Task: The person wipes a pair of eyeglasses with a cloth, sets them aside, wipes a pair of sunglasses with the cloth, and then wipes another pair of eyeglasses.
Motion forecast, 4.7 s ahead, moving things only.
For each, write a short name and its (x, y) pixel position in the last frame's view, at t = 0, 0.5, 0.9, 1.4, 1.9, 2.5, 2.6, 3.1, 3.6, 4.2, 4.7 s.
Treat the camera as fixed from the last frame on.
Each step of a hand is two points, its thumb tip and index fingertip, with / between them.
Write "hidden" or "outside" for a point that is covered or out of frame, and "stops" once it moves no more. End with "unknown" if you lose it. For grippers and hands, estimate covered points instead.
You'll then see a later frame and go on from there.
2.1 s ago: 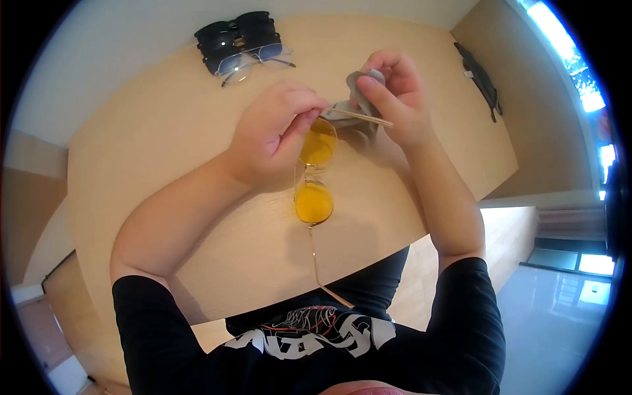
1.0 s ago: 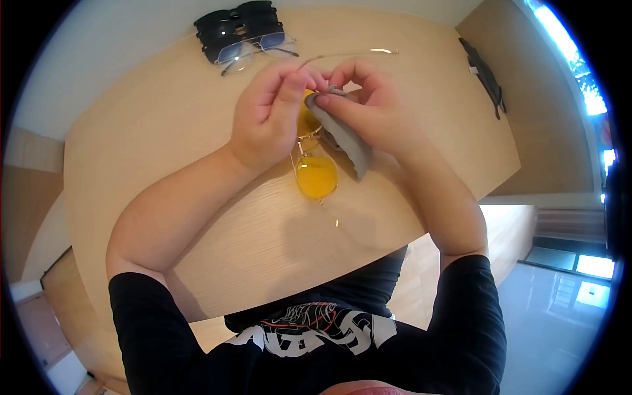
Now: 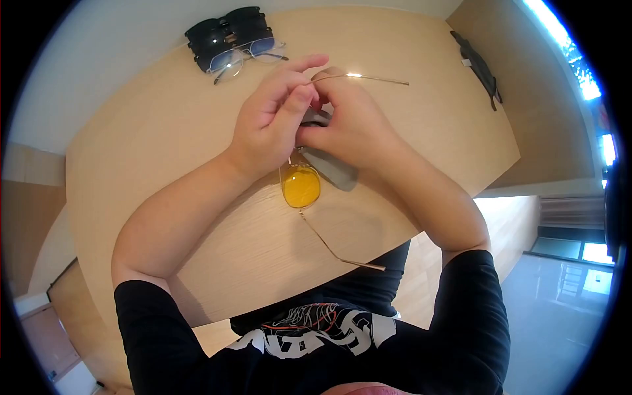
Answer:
yellow-lens sunglasses: (298, 154) (301, 154) (303, 147) (300, 151) (295, 156) (285, 152) (291, 156) (282, 168) (287, 170) (282, 167) (290, 177)
gray cleaning cloth: (325, 153) (329, 153) (325, 148) (323, 152) (321, 154) (321, 146) (327, 143) (334, 142) (350, 108) (327, 121) (331, 145)
left hand: (307, 89)/(318, 96) (314, 91)/(322, 99) (304, 77)/(314, 93) (308, 88)/(316, 98) (310, 89)/(316, 99) (284, 73)/(297, 86) (297, 87)/(309, 98) (297, 92)/(307, 105) (311, 97)/(315, 113) (301, 85)/(311, 106) (326, 116)/(332, 115)
right hand: (301, 125)/(310, 106) (300, 127)/(313, 108) (300, 124)/(319, 106) (300, 125)/(316, 108) (302, 128)/(315, 111) (304, 122)/(311, 110) (307, 111)/(309, 106) (313, 111)/(300, 117) (348, 56)/(339, 66) (334, 91)/(319, 90) (315, 120)/(304, 110)

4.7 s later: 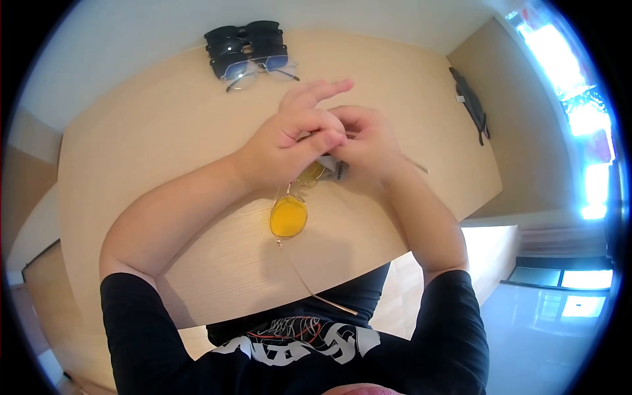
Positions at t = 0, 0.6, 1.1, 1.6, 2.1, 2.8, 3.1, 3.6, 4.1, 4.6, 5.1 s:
yellow-lens sunglasses: (295, 189) (329, 150) (336, 144) (334, 140) (330, 130) (333, 124) (332, 127) (325, 122) (323, 113) (318, 111) (320, 107)
gray cleaning cloth: (334, 165) (355, 126) (352, 125) (341, 121) (354, 110) (385, 111) (364, 112) (390, 103) (394, 96) (356, 86) (356, 86)
left hand: (335, 139)/(339, 139) (325, 114)/(315, 122) (323, 138)/(321, 142) (328, 139)/(325, 126) (323, 123)/(317, 117) (326, 120)/(319, 114) (327, 124)/(323, 118) (315, 114)/(318, 112) (307, 105)/(310, 103) (302, 99)/(312, 97) (305, 101)/(310, 97)
right hand: (323, 141)/(314, 131) (366, 102)/(358, 90) (370, 103)/(363, 88) (367, 95)/(354, 83) (387, 84)/(372, 74) (413, 81)/(397, 75) (393, 80)/(381, 79) (428, 77)/(409, 66) (440, 75)/(427, 65) (390, 79)/(388, 61) (339, 130)/(340, 123)

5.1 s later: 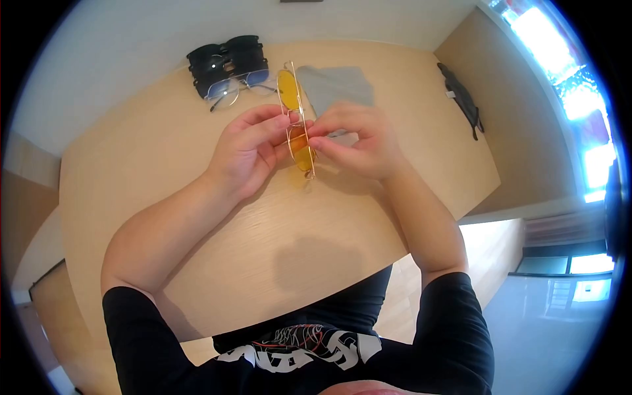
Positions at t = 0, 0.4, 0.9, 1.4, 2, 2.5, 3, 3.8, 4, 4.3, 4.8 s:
yellow-lens sunglasses: (295, 120) (300, 121) (253, 179) (257, 191) (249, 179) (145, 138) (137, 91) (133, 94) stops
left hand: (279, 116)/(285, 111) (289, 121)/(288, 114) (260, 167)/(255, 165) (281, 226)/(271, 196) (230, 206)/(239, 174) (127, 162)/(124, 139) (124, 103)/(122, 92) (156, 120)/(143, 104) (159, 118)/(145, 103) (160, 117)/(145, 98) (157, 118)/(141, 102)
right hand: (317, 142)/(317, 134) (312, 139)/(314, 138) (306, 191)/(281, 185) (303, 161)/(294, 161) (304, 148)/(300, 144) (300, 147)/(299, 147) (305, 143)/(302, 143) (301, 151)/(299, 150) stops

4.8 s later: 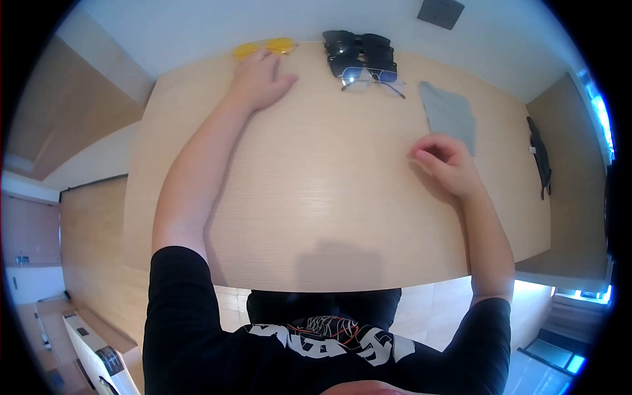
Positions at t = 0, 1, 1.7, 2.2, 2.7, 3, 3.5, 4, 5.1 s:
gray cleaning cloth: (449, 117) (449, 117) (449, 117) (449, 117) (449, 117) (449, 117) (449, 117) (449, 117) (372, 175)
clear wire-frame eyeglasses: (369, 79) (369, 79) (369, 79) (369, 79) (370, 97) (373, 114) (330, 118) (307, 143) (316, 144)
left hand: (292, 77)/(276, 58) (292, 79)/(276, 57) (286, 75)/(278, 61) (364, 90)/(344, 61) (358, 102)/(352, 79) (364, 124)/(359, 93) (305, 128)/(305, 100) (310, 142)/(320, 143) (312, 141)/(320, 145)
right hand: (419, 155)/(417, 153) (417, 156)/(415, 155) (416, 154)/(414, 152) (414, 157)/(412, 156) (421, 138)/(417, 134) (408, 133)/(408, 119) (358, 145)/(341, 140) (384, 153)/(386, 133) (381, 159)/(382, 155)

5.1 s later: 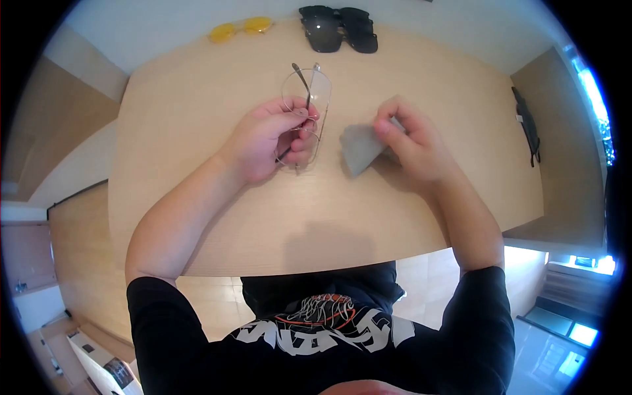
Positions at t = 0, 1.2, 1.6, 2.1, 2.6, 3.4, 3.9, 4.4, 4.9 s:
gray cleaning cloth: (365, 145) (349, 154) (348, 143) (341, 150) (350, 140) (341, 159) (358, 143) (347, 162) (357, 144)
clear wire-frame eyeglasses: (306, 118) (330, 147) (328, 147) (331, 151) (331, 150) (333, 158) (336, 158) (332, 150) (325, 147)
left hand: (303, 114)/(312, 117) (330, 142)/(336, 143) (331, 144)/(339, 141) (334, 146)/(351, 140) (333, 149)/(352, 141) (331, 153)/(342, 157) (332, 156)/(346, 159) (327, 156)/(343, 155) (322, 153)/(338, 152)
right hand: (376, 126)/(377, 123) (342, 134)/(353, 129) (343, 132)/(361, 128) (338, 127)/(369, 137) (340, 125)/(365, 136) (335, 149)/(356, 130) (347, 133)/(369, 115) (340, 156)/(354, 123) (348, 134)/(361, 114)

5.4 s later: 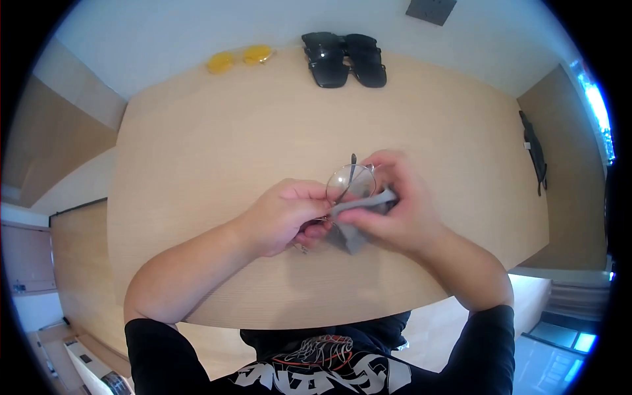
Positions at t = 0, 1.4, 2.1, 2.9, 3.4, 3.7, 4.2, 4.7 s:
gray cleaning cloth: (355, 215) (357, 204) (367, 192) (367, 192) (366, 199) (364, 200) (363, 201) (366, 194)
left hand: (331, 209)/(351, 207) (333, 199)/(351, 200) (330, 201)/(345, 204) (333, 204)/(352, 204) (335, 200)/(349, 205) (334, 201)/(348, 206) (329, 200)/(342, 206) (336, 196)/(347, 202)
right hand: (349, 211)/(365, 169) (354, 192)/(362, 161) (359, 196)/(368, 161) (366, 178)/(368, 166) (362, 192)/(370, 162) (358, 195)/(367, 164) (356, 198)/(365, 163) (355, 192)/(370, 162)

